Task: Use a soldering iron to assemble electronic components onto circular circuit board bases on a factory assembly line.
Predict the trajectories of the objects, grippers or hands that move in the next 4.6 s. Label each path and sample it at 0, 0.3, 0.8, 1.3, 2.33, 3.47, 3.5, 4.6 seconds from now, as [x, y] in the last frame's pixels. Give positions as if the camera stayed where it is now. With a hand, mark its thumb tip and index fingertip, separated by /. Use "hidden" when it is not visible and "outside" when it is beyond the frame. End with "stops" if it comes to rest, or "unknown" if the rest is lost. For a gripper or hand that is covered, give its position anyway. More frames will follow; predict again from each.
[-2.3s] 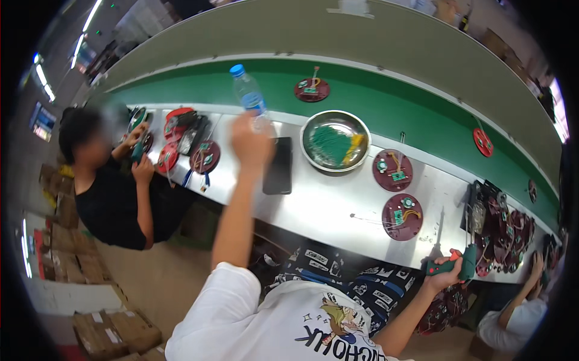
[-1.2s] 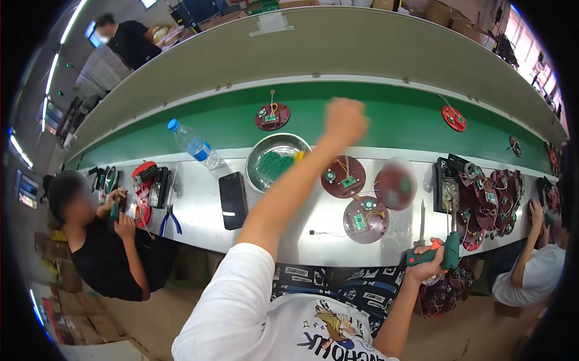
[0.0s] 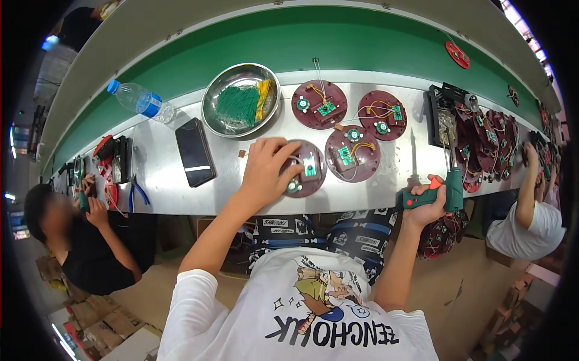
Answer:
green soldering gun: [451, 190] [454, 190] [451, 188] [447, 185] [378, 207] [385, 205] stops
short thin green wire: hidden hidden hidden [227, 91] [311, 159] [306, 161] [306, 160] [313, 158]
left hand: [298, 169]/[296, 149] [289, 138]/[286, 127] [255, 97]/[255, 94] [224, 88]/[225, 83] [306, 167]/[306, 161] [289, 166]/[292, 155] [291, 169]/[295, 157] [305, 170]/[308, 160]
right hand: [446, 186]/[434, 175] [447, 189]/[434, 178] [446, 187]/[433, 176] [440, 187]/[430, 176] [363, 220]/[368, 205] [370, 216]/[370, 200] [370, 216]/[370, 200] [367, 221]/[371, 201]

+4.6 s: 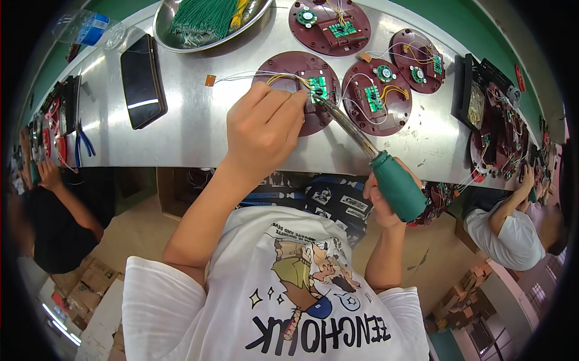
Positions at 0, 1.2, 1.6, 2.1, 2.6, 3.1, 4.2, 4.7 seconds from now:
green soldering gun: [391, 176] [450, 165] [449, 163] [452, 167] [451, 167] [450, 166] [374, 167] [377, 168]
maroon round circuit board base: [296, 93] [298, 99] [472, 16] stops
maroon round circuit board base: [329, 24] [329, 24] [329, 25] [295, 80] [292, 76] stops
short thin green wire: hidden hidden hidden hidden hidden outside [300, 82] [300, 82]
left hand: [295, 107]/[303, 94] [302, 122]/[318, 77] [312, 26]/[347, 21] [297, 103]/[300, 79] [233, 4]/[224, 3] outside [291, 89]/[292, 84] [289, 90]/[290, 83]
right hand: [368, 190]/[374, 163] [440, 170]/[429, 155] [439, 165]/[429, 151] [442, 168]/[432, 154] [442, 167]/[429, 153] [440, 168]/[428, 153] [355, 175]/[359, 158] [352, 180]/[361, 162]

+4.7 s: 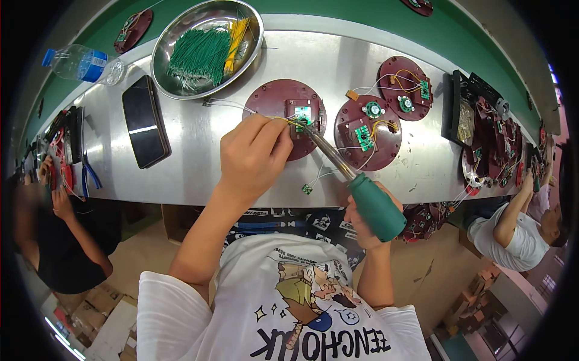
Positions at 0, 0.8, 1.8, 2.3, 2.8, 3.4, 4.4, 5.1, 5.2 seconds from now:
green soldering gun: [369, 197] [383, 195] [378, 194] [379, 195] [406, 197] [453, 194] [447, 188] stops
maroon round circuit board base: [133, 32] [133, 32] [133, 32] [133, 32] [133, 32] [133, 32] [291, 116] [285, 132] [285, 132]
left hand: [283, 130]/[284, 125] [285, 127]/[285, 122] [283, 131]/[286, 125] [285, 128]/[289, 123] [284, 130]/[288, 120] outside [272, 132]/[281, 123] [224, 48]/[218, 47] [224, 47]/[220, 47]
right hand: [346, 210]/[354, 192] [360, 210]/[360, 190] [357, 209]/[358, 188] [357, 209]/[356, 199] [388, 212]/[381, 190] [445, 193]/[433, 180] [441, 188]/[428, 174] stops

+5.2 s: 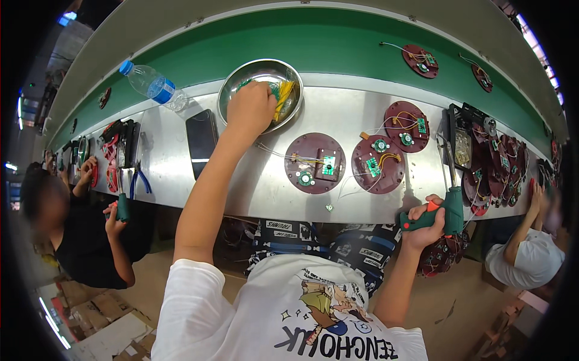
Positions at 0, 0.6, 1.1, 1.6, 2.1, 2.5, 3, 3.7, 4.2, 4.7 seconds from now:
green soldering gun: [451, 209] [451, 208] [444, 209] [387, 224] [385, 223] [396, 220] [395, 218] [385, 223] [391, 222] [385, 225]
short thin green wire: hidden [270, 86] [285, 100] [321, 171] [319, 166] [320, 165] [315, 166] [321, 168] stops
left hand: [270, 97]/[267, 96] [264, 89]/[263, 85] [278, 107]/[280, 100] [313, 177]/[314, 173] [313, 174]/[312, 171] [313, 173]/[313, 169] [305, 173]/[304, 169] [313, 175]/[316, 170] stops
right hand: [446, 209]/[434, 199] [445, 209]/[434, 200] [434, 215]/[425, 200] [370, 235]/[374, 216] [368, 233]/[374, 218] [379, 230]/[378, 217] [378, 229]/[379, 214] [371, 235]/[374, 217] [375, 235]/[375, 221] [368, 236]/[373, 218]

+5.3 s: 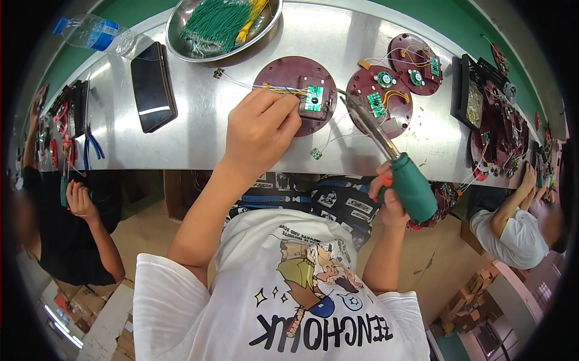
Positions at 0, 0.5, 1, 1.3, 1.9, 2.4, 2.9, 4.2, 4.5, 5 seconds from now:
green soldering gun: [407, 178] [462, 174] [463, 175] [464, 175] [466, 174] [465, 173] [466, 173] [463, 170] [461, 169] [404, 178]
maroon round circuit board base: [379, 102] [379, 102] [379, 102] [362, 110] [342, 108] [326, 98] stops
short thin green wire: hidden hidden hidden hidden hidden hidden hidden [251, 1] [263, 4] [334, 98]
left hand: [292, 108]/[295, 102] [281, 102]/[280, 70] [380, 76]/[368, 40] [332, 120]/[360, 115] [333, 106]/[334, 75] [284, 54]/[299, 28] [228, 11]/[228, 12] [243, 4]/[240, 4] [258, 13]/[260, 8] [322, 104]/[324, 98]
right hand: [388, 190]/[384, 168] [450, 179]/[441, 159] [456, 177]/[445, 160] [455, 176]/[446, 160] [457, 173]/[445, 156] [455, 174]/[445, 158] [457, 174]/[446, 158] [455, 172]/[444, 156] [451, 173]/[440, 157] [388, 189]/[389, 166]

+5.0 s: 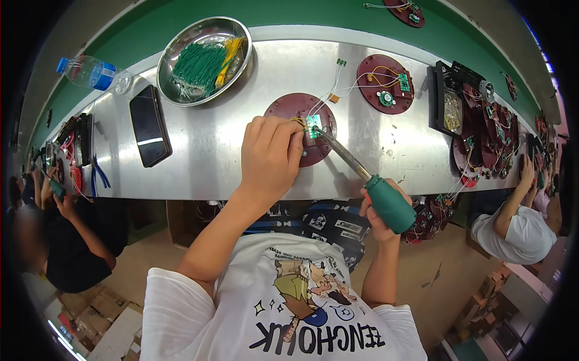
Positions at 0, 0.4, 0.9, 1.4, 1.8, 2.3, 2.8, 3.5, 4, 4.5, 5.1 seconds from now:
green soldering gun: [383, 196] [380, 196] [384, 196] [385, 196] [386, 190] [393, 191] [387, 194] [386, 192] [386, 193] [420, 183] [445, 208]
maroon round circuit board base: [385, 84] [385, 84] [385, 84] [385, 84] [385, 84] [385, 84] [385, 84] [385, 84] [385, 84] [385, 84] [356, 109]
maroon round circuit board base: [299, 129] [299, 129] [299, 129] [299, 129] [299, 129] [299, 129] [299, 129] [299, 129] [299, 129] [310, 126] outside
right hand: [367, 208]/[368, 186] [362, 207]/[367, 187] [364, 207]/[368, 187] [366, 207]/[369, 190] [368, 204]/[368, 191] [374, 203]/[372, 184] [371, 202]/[371, 185] [369, 205]/[370, 190] [369, 203]/[369, 190] [407, 197]/[397, 181] [436, 212]/[427, 197]

